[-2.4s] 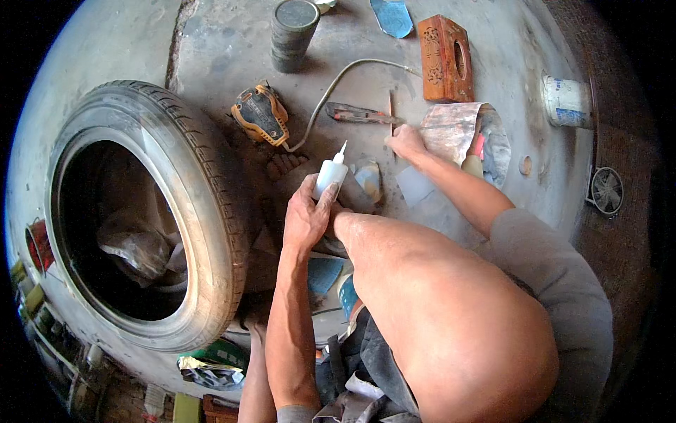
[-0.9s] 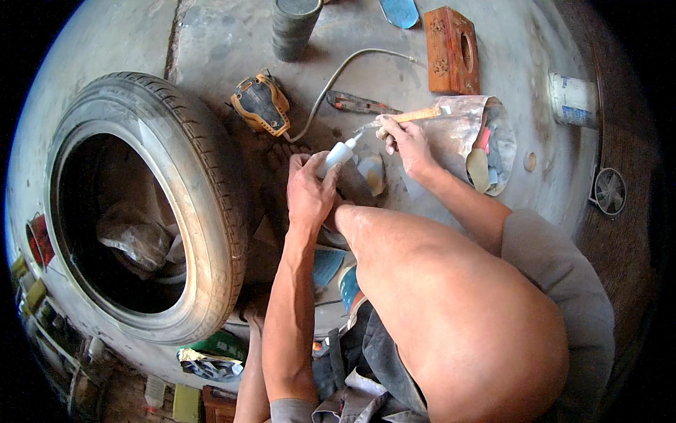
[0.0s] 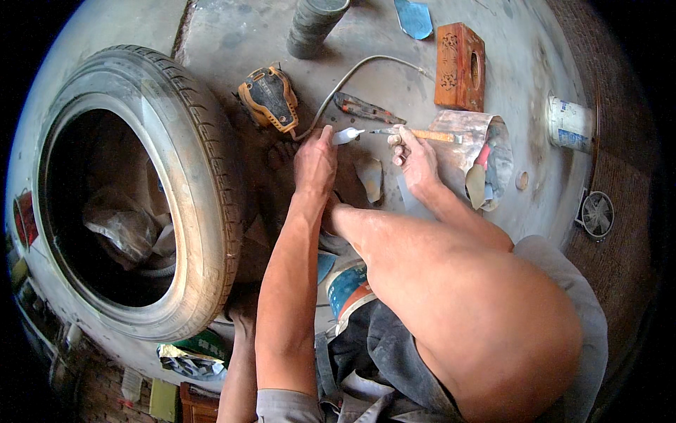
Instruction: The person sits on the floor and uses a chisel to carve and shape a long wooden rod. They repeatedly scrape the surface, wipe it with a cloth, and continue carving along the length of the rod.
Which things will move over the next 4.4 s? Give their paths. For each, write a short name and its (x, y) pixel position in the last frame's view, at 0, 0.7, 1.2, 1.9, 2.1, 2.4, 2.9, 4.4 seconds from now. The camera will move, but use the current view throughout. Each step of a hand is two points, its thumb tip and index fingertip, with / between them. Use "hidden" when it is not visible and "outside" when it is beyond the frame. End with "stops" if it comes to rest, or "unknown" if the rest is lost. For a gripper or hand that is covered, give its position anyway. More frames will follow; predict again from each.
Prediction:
small white glue bottle: (343, 136) (314, 127) stops
flat chisel with orange-wrapped handle: (420, 134) (420, 129) (406, 127) (374, 122) (365, 138) (355, 143) (353, 144) (350, 146)
left hand: (331, 147)/(331, 136) (314, 167)/(309, 149) (286, 238)/(259, 228) (300, 247)/(300, 237) (291, 238)/(296, 227) (290, 236)/(290, 225) stops
right hand: (404, 129)/(395, 128) (405, 123)/(395, 121) (390, 126)/(378, 128) (371, 116)/(349, 126) (343, 147)/(321, 145) (335, 151)/(313, 150) (328, 151)/(308, 152) (322, 159)/(305, 161)

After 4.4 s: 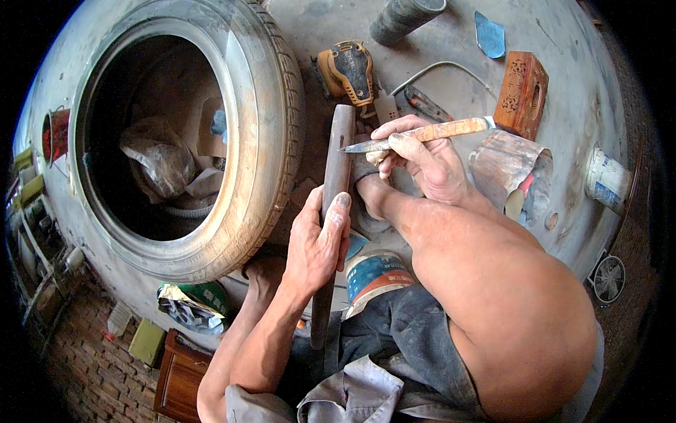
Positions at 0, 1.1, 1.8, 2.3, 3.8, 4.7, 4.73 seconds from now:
flat chisel with orange-wrapped handle: (425, 133) (420, 136) (419, 135) (419, 135) (424, 113) (376, 183) (379, 169)
right hand: (397, 138)/(379, 135) (394, 140)/(376, 140) (391, 142)/(373, 143) (393, 137)/(373, 138) (400, 120)/(369, 102) (375, 166)/(336, 143) (376, 159)/(337, 135)

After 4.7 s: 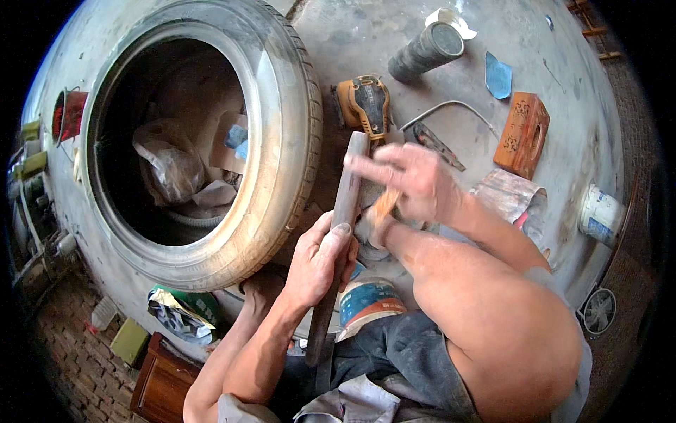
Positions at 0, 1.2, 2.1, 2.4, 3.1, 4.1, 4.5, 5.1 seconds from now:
flat chisel with orange-wrapped handle: (388, 201) (377, 32) (350, 114) (338, 201) (341, 235) (380, 97) (377, 79) (358, 56)
long dark wooden rod: (338, 241) (321, 177) (306, 141) (305, 153) (311, 149) (281, 183) (275, 187) (276, 189)
left hand: (345, 225)/(356, 224) (316, 272)/(315, 264) (323, 246)/(317, 239) (316, 243)/(311, 235) (315, 239)/(306, 225) (272, 280)/(270, 277) (268, 280)/(251, 280) (266, 280)/(249, 276)
right hand: (385, 191)/(353, 167) (354, 50)/(359, 72) (343, 127)/(334, 117) (336, 177)/(293, 154) (340, 204)/(292, 198) (386, 104)/(370, 88) (392, 96)/(351, 71) (325, 71)/(325, 101)

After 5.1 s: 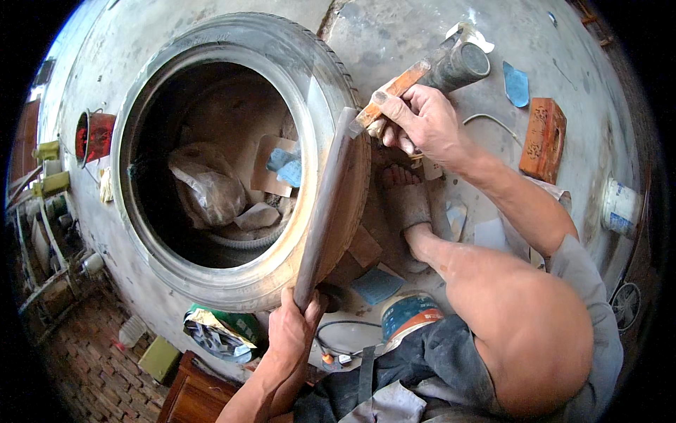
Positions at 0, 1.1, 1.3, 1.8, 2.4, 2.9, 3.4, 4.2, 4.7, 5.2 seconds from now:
flat chisel with orange-wrapped handle: (405, 82) (400, 78) (399, 83) (394, 86) (400, 79) (399, 81) (393, 91) (397, 81) stops
right hand: (377, 98)/(376, 125) (371, 97)/(367, 120) (371, 100)/(368, 123) (366, 105)/(364, 128) (368, 100)/(365, 121) (369, 103)/(365, 124) (363, 113)/(360, 134) (364, 105)/(362, 125) (365, 105)/(362, 125) (370, 102)/(366, 124)

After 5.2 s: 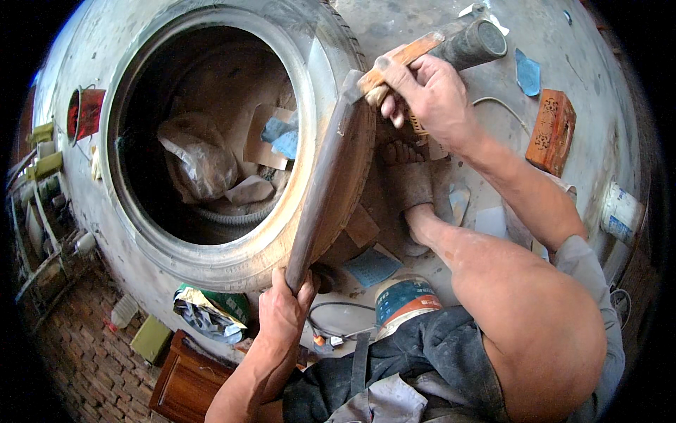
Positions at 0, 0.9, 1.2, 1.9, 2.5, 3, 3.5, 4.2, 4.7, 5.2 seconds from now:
flat chisel with orange-wrapped handle: (411, 52) (399, 68) (404, 62) (400, 71) (415, 60) (414, 56) (408, 62) (349, 111) (353, 166) (426, 39)
right hand: (378, 67)/(372, 92) (369, 80)/(364, 106) (371, 80)/(364, 103) (373, 85)/(367, 107) (381, 76)/(371, 99) (379, 75)/(370, 98) (370, 81)/(364, 105) (382, 137)/(346, 100) (378, 158)/(337, 129) (418, 41)/(406, 71)

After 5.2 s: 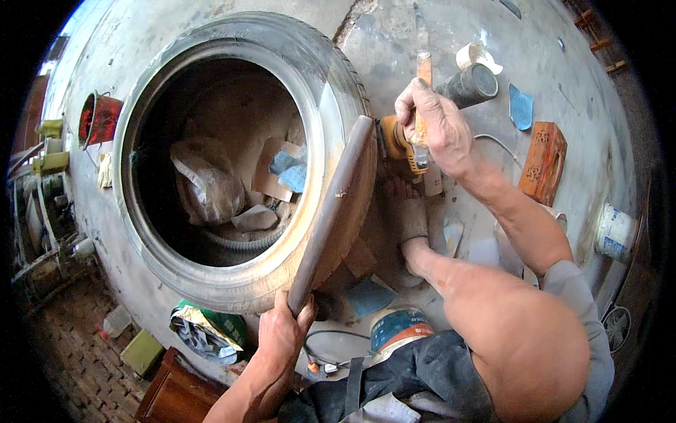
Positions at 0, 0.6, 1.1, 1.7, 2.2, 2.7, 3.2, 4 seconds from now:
flat chisel with orange-wrapped handle: (424, 87) (413, 97) (416, 97) (413, 99) (414, 93) (413, 97) (414, 99) (414, 104)
right hand: (417, 90)/(405, 115) (377, 112)/(375, 124) (378, 111)/(376, 123) (374, 118)/(370, 130) (374, 112)/(371, 123) (372, 115)/(370, 130) (375, 116)/(371, 130) (371, 123)/(369, 137)

